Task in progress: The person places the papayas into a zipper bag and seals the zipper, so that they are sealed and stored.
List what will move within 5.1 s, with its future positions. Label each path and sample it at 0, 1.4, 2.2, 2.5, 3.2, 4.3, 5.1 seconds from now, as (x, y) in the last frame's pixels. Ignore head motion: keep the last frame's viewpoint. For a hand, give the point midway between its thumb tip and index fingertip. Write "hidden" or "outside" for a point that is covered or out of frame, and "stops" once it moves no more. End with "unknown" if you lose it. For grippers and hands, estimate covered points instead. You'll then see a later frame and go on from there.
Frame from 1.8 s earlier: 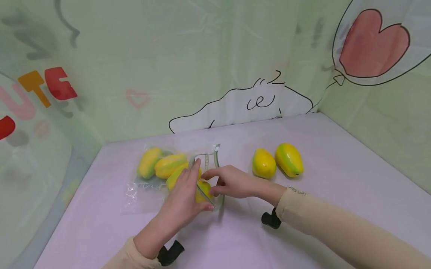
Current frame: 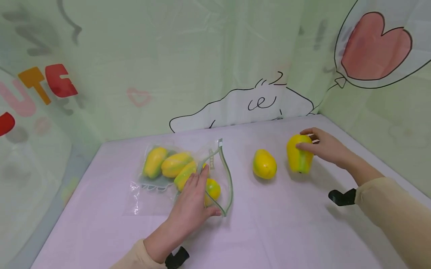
clear plastic zipper bag: (181, 179) (181, 180) (179, 179) (180, 179) (177, 184) (172, 186) (168, 187)
yellow-green papaya: (155, 162) (155, 162) (155, 162) (159, 157) (155, 167) (144, 169) (136, 171)
yellow-green papaya: (176, 164) (176, 164) (176, 164) (179, 162) (177, 168) (166, 167) (158, 171)
yellow-green papaya: (185, 175) (185, 175) (184, 176) (185, 174) (184, 177) (179, 175) (174, 177)
yellow-green papaya: (210, 190) (210, 190) (178, 199) (174, 198) (171, 200) (171, 199) (167, 202)
yellow-green papaya: (300, 154) (236, 173) (225, 179) (221, 183) (224, 183) (217, 174) (212, 178)
right hand: (307, 139) (255, 172) (243, 179) (238, 184) (240, 185) (234, 177) (228, 179)

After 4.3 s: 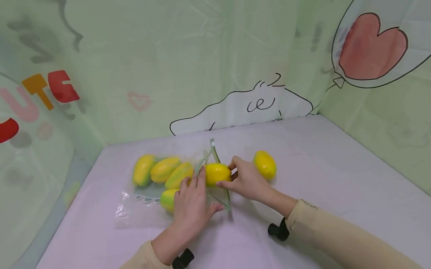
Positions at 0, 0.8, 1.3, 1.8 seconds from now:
yellow-green papaya: (166, 169) (158, 173) (160, 172) hidden

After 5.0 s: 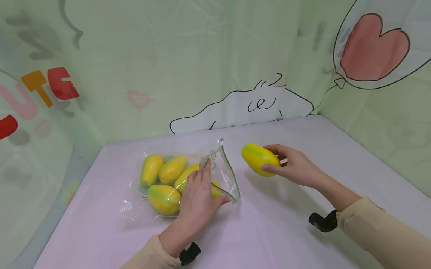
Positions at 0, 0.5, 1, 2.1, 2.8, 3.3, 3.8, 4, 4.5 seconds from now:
yellow-green papaya: (152, 170) (152, 170) (152, 170) (144, 172) (142, 176) (144, 174) (149, 167) stops
yellow-green papaya: (173, 170) (173, 170) (173, 170) (167, 172) (164, 173) (167, 173) (168, 173) (168, 173) hidden
yellow-green papaya: (164, 200) (164, 200) (164, 200) (166, 200) (164, 202) (165, 202) (177, 195) stops
yellow-green papaya: (215, 190) (215, 190) (215, 190) (191, 198) (188, 199) (190, 201) (204, 189) stops
yellow-green papaya: (261, 160) (242, 170) (227, 169) (209, 159) (207, 159) (210, 160) (214, 160) stops
left hand: (229, 179) (232, 179) (234, 179) (238, 179) (237, 180) (240, 181) (239, 185) (235, 169) (232, 142)
right hand: (272, 157) (254, 167) (237, 167) (230, 164) (234, 167) (250, 161) (253, 156) (252, 154) (245, 150)

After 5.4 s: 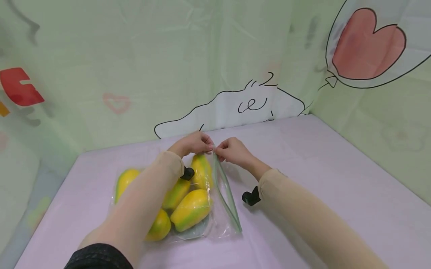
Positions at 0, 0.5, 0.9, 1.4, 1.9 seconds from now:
left hand: (223, 149) (219, 144) stops
right hand: (225, 153) (229, 171) (240, 196) (251, 216) unknown

